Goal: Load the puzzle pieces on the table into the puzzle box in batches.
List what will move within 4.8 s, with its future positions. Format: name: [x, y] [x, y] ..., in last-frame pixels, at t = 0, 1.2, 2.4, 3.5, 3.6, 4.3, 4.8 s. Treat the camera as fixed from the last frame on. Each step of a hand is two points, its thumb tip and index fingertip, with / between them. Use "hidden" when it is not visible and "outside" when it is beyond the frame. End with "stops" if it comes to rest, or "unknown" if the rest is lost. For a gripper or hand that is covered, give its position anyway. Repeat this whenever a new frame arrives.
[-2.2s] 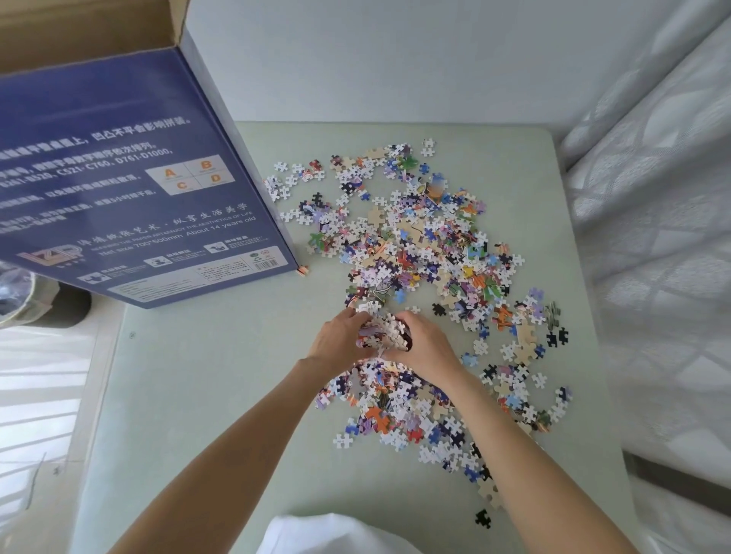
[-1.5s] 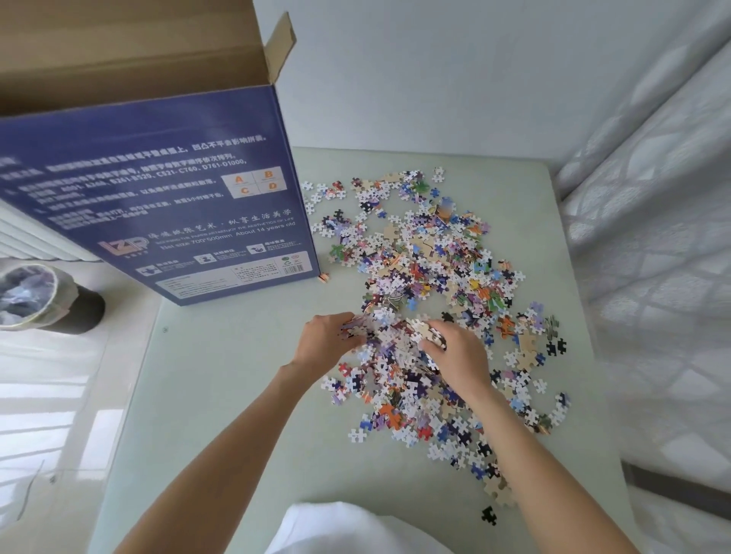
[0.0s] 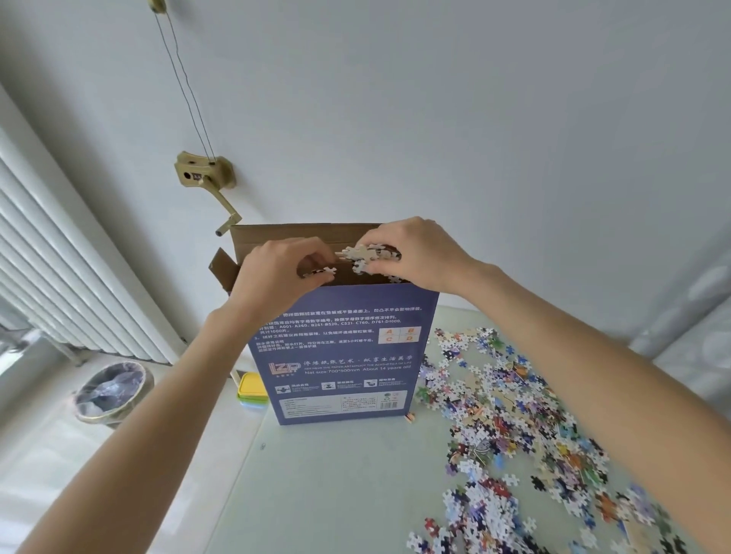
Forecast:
handful of white and dark purple puzzle pieces: hidden hidden [490, 523] [473, 532] [469, 530] [433, 476] [360, 259]
handful of white and blue puzzle pieces: hidden hidden [520, 533] [504, 540] [507, 536] [514, 499] [472, 277]
left hand: [331, 274]/[331, 265] [341, 290]/[344, 290] outside/[489, 481] [486, 547]/[474, 516] [477, 542]/[465, 510] [449, 485]/[434, 479] [372, 266]/[356, 260]
right hand: [364, 264]/[355, 248] [410, 302]/[400, 297] outside/[508, 485] [493, 551]/[498, 514] [500, 546]/[505, 513] [497, 513]/[505, 468] [455, 294]/[455, 258]

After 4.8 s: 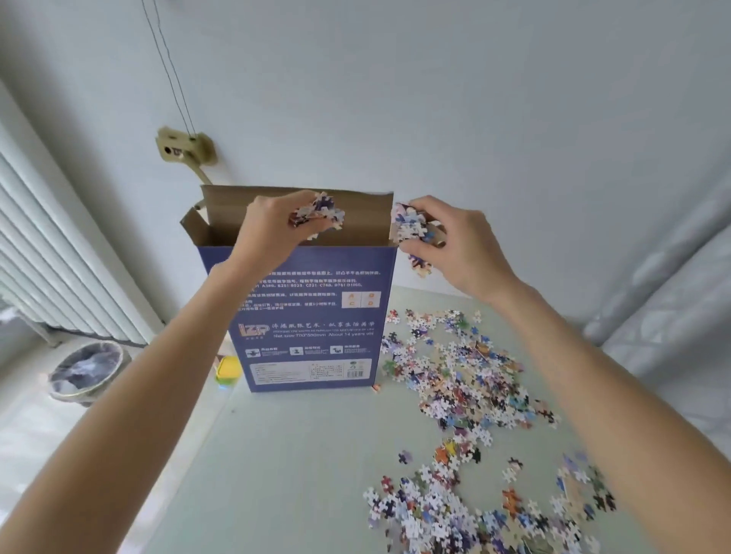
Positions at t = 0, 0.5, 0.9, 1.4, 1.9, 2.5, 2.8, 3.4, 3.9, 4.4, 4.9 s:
handful of white and dark purple puzzle pieces: [319, 214] [296, 228] hidden hidden hidden hidden hidden hidden hidden hidden hidden
handful of white and blue puzzle pieces: [415, 228] [336, 208] [329, 224] hidden hidden hidden hidden hidden hidden hidden hidden
small handful of mixed puzzle pieces: hidden hidden hidden hidden hidden [410, 507] [406, 514] [403, 512] [392, 503] [379, 490] [363, 321]
handful of white and lilac puzzle pieces: hidden hidden hidden hidden hidden [430, 510] [429, 514] [424, 510] [429, 500] [442, 494] [457, 363]
left hand: [329, 220]/[316, 215] [306, 226]/[308, 220] [303, 238]/[308, 236] [298, 238]/[304, 233] [366, 371]/[372, 356] [421, 540]/[404, 468] [412, 536]/[407, 493] [408, 522]/[410, 493] [390, 504]/[395, 491] [386, 491]/[385, 486] [364, 326]/[365, 315]
right hand: [399, 242]/[401, 211] [332, 222]/[327, 196] [331, 229]/[327, 208] [333, 217]/[324, 217] [421, 380]/[416, 356] [407, 540]/[438, 472] [415, 536]/[430, 491] [409, 533]/[421, 480] [415, 503]/[420, 485] [427, 497]/[431, 479] [431, 373]/[431, 348]

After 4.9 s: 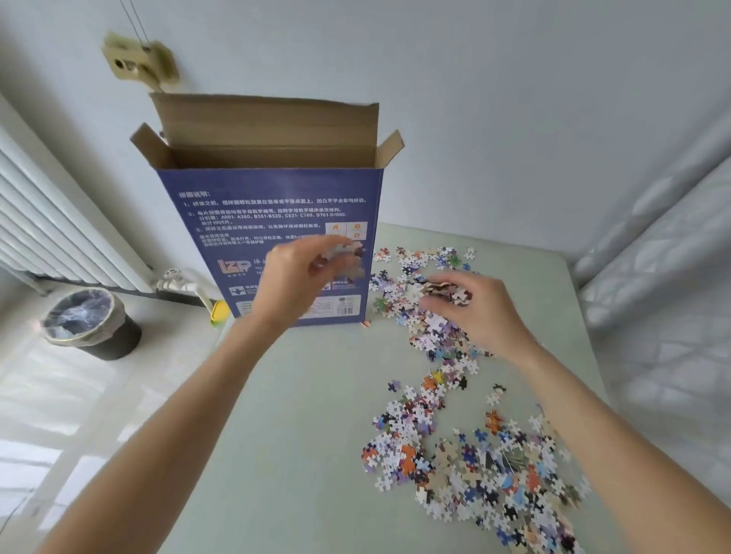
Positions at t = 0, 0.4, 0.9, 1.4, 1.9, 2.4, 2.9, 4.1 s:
small handful of mixed puzzle pieces: [346, 251] [279, 146] hidden hidden hidden hidden hidden hidden
handful of white and lilac puzzle pieces: [445, 294] [370, 114] [308, 145] hidden hidden hidden hidden hidden
handful of orange and white puzzle pieces: hidden hidden hidden hidden hidden [414, 449] [413, 443] [378, 426]
handful of tan and blue puzzle pieces: hidden hidden hidden hidden hidden [447, 464] [434, 454] [427, 454]
left hand: [347, 257]/[349, 245] [281, 142]/[269, 144] [268, 161]/[270, 161] [272, 168]/[277, 160] [394, 406]/[389, 354] [422, 478]/[416, 405] [418, 463]/[420, 421] [388, 434]/[386, 418]
right hand: [418, 304]/[419, 280] [353, 119]/[359, 111] [305, 147]/[303, 141] [326, 140]/[314, 137] [450, 416]/[464, 376] [432, 492]/[462, 426] [419, 476]/[445, 410] [417, 460]/[423, 439]

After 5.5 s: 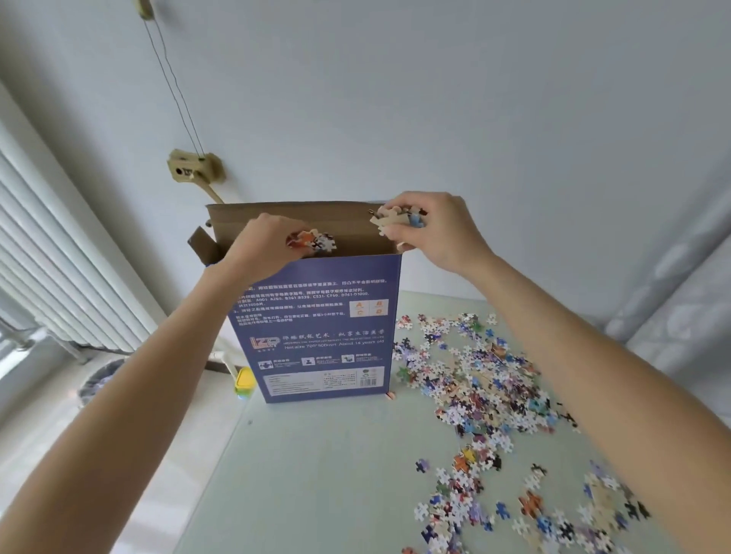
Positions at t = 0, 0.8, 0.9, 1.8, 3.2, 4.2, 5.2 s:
handful of tan and blue puzzle pieces: [397, 219] [332, 240] [333, 244] hidden hidden hidden hidden
left hand: [311, 247]/[308, 234] [310, 254]/[312, 257] [310, 263]/[313, 261] [307, 259]/[312, 256] [441, 418]/[419, 386] outside/[434, 517] outside/[445, 521]
right hand: [386, 229]/[382, 213] [327, 244]/[324, 237] [325, 249]/[323, 234] [344, 238]/[327, 244] [530, 418]/[549, 402] [492, 534]/[502, 492] outside

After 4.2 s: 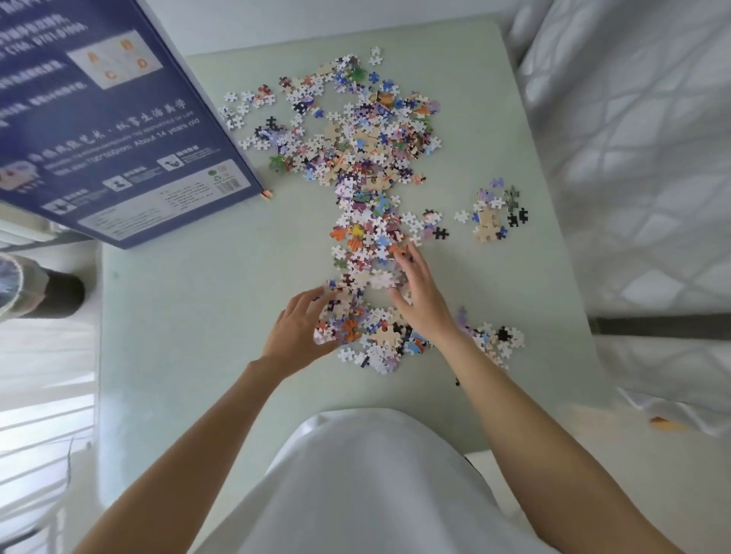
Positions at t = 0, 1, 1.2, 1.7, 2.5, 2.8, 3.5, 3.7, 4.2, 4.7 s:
handful of tan and black puzzle pieces: hidden hidden hidden hidden [350, 267] [348, 266] [344, 259] [338, 258] [291, 222] outside
handful of purple and tan puzzle pieces: hidden hidden hidden hidden [375, 260] [372, 260] [382, 256] [383, 251] [370, 236] outside
left hand: [342, 340]/[333, 290] [355, 329]/[342, 290] [388, 373]/[390, 319] [361, 313]/[372, 293] [354, 276]/[339, 245] [353, 272]/[343, 245] [342, 263]/[336, 249] [335, 261]/[327, 249] [285, 231]/[276, 212] outside
right hand: [386, 285]/[393, 248] [418, 332]/[425, 297] [467, 383]/[468, 359] [387, 295]/[383, 290] [366, 279]/[375, 242] [363, 279]/[369, 242] [372, 268]/[377, 240] [374, 258]/[381, 231] [355, 249]/[363, 215] [162, 20]/outside

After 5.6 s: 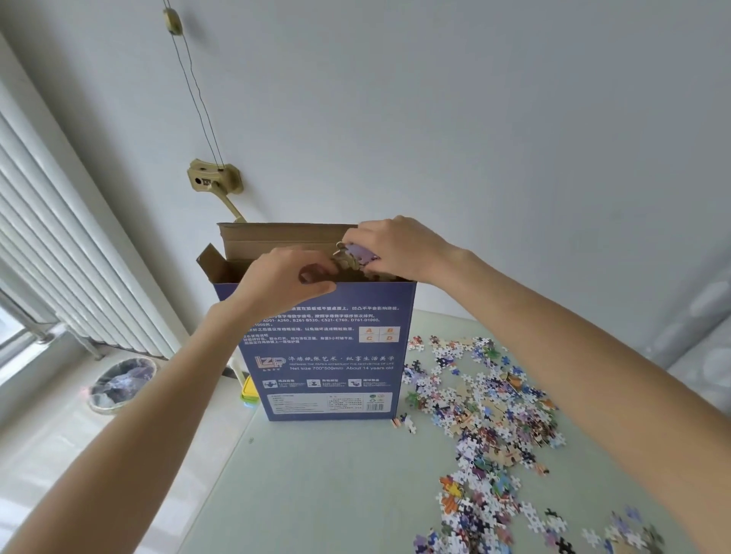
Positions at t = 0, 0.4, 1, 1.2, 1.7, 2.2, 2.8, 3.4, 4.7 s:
handful of white and beige puzzle pieces: hidden hidden hidden hidden hidden hidden [452, 529] [439, 508] [363, 287]
handful of blue, orange and dark puzzle pieces: hidden hidden hidden hidden hidden hidden [475, 539] [468, 511] [457, 309]
left hand: [334, 284]/[336, 274] [330, 283]/[333, 283] [325, 279]/[330, 278] [338, 306]/[347, 302] [430, 462]/[414, 420] [446, 491]/[436, 455] outside/[455, 489] [444, 530]/[439, 491] [376, 276]/[380, 262]
right hand: [365, 264]/[347, 241] [370, 259]/[340, 251] [367, 269]/[364, 265] [422, 307]/[415, 297] [499, 492]/[498, 457] [476, 540]/[477, 498] outside/[479, 488] [454, 523]/[459, 496] [458, 316]/[463, 290]

